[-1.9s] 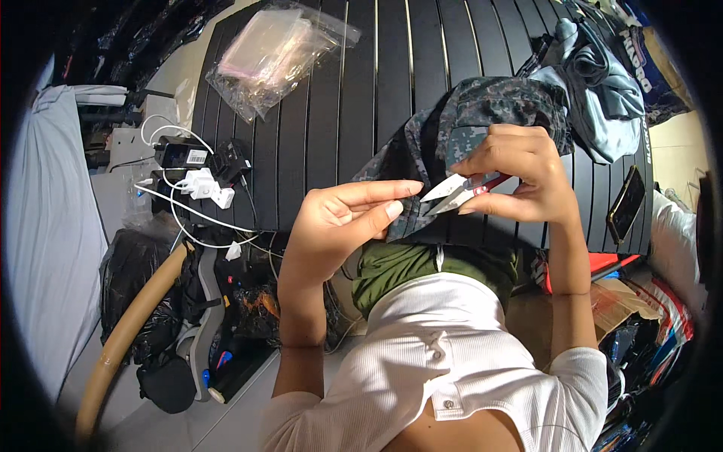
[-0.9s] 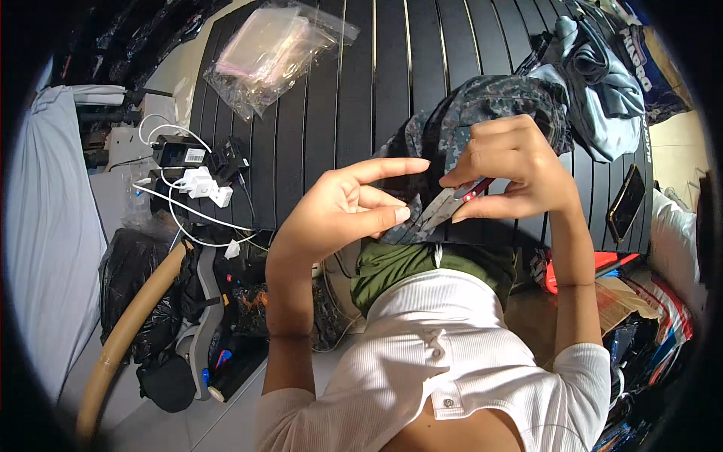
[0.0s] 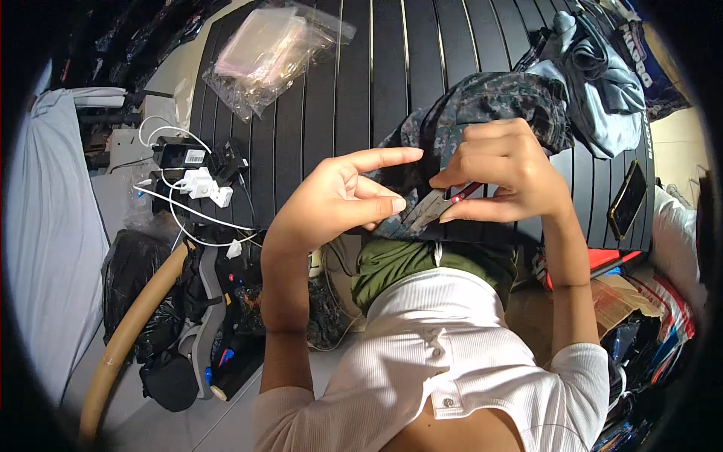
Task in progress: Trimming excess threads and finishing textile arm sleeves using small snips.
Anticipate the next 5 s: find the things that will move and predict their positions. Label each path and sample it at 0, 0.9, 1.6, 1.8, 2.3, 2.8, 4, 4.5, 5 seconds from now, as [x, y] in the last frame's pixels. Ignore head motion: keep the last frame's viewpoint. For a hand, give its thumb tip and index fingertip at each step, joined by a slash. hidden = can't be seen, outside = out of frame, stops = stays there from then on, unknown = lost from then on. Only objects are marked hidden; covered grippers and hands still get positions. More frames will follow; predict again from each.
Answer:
red-handled thread snips: [444, 200] [473, 195] [459, 200] [449, 207] [445, 211] [445, 211] [462, 212] [456, 222] [459, 210]
left hand: [403, 208]/[413, 160] [403, 210]/[412, 160] [405, 211]/[415, 159] [409, 211]/[414, 160] [413, 211]/[419, 162] [411, 213]/[417, 162] [392, 201]/[399, 170] stops
right hand: [454, 218]/[450, 183] [477, 221]/[478, 170] [462, 224]/[463, 181] [456, 225]/[457, 185] [456, 227]/[457, 192] [455, 227]/[456, 192] [456, 232]/[472, 193] [450, 238]/[464, 200] [456, 225]/[470, 190]

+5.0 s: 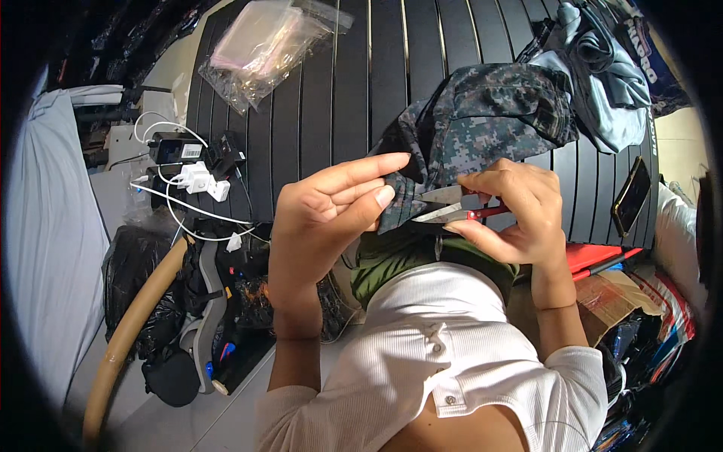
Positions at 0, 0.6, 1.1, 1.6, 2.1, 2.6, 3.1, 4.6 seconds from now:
red-handled thread snips: [460, 205] [465, 211] [451, 204] [445, 202] [481, 200] [477, 196] [465, 201] [458, 209]
left hand: [388, 194]/[395, 161] [387, 193]/[394, 160] [393, 197]/[383, 136] [389, 191]/[380, 133] [390, 192]/[379, 134] [396, 205]/[388, 138] [404, 213]/[403, 148] [404, 172]/[423, 187]
right hand: [457, 221]/[472, 184] [452, 236]/[475, 190] [447, 223]/[466, 181] [443, 217]/[463, 180] [460, 214]/[489, 172] [471, 217]/[484, 179] [461, 230]/[473, 180] [457, 229]/[474, 189]

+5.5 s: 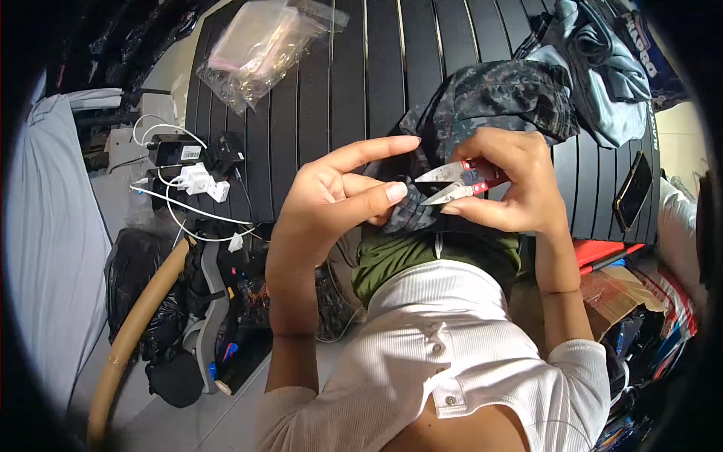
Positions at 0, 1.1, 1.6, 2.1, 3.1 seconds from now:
red-handled thread snips: [467, 179] [440, 201] [440, 205] [447, 208] [462, 194]
left hand: [397, 193]/[400, 146] [420, 186]/[428, 156] [425, 188]/[432, 159] [428, 183]/[434, 155] [397, 178]/[388, 132]
right hand: [449, 208]/[474, 166] [434, 226]/[481, 192] [437, 227]/[481, 192] [444, 234]/[484, 194] [443, 187]/[466, 184]

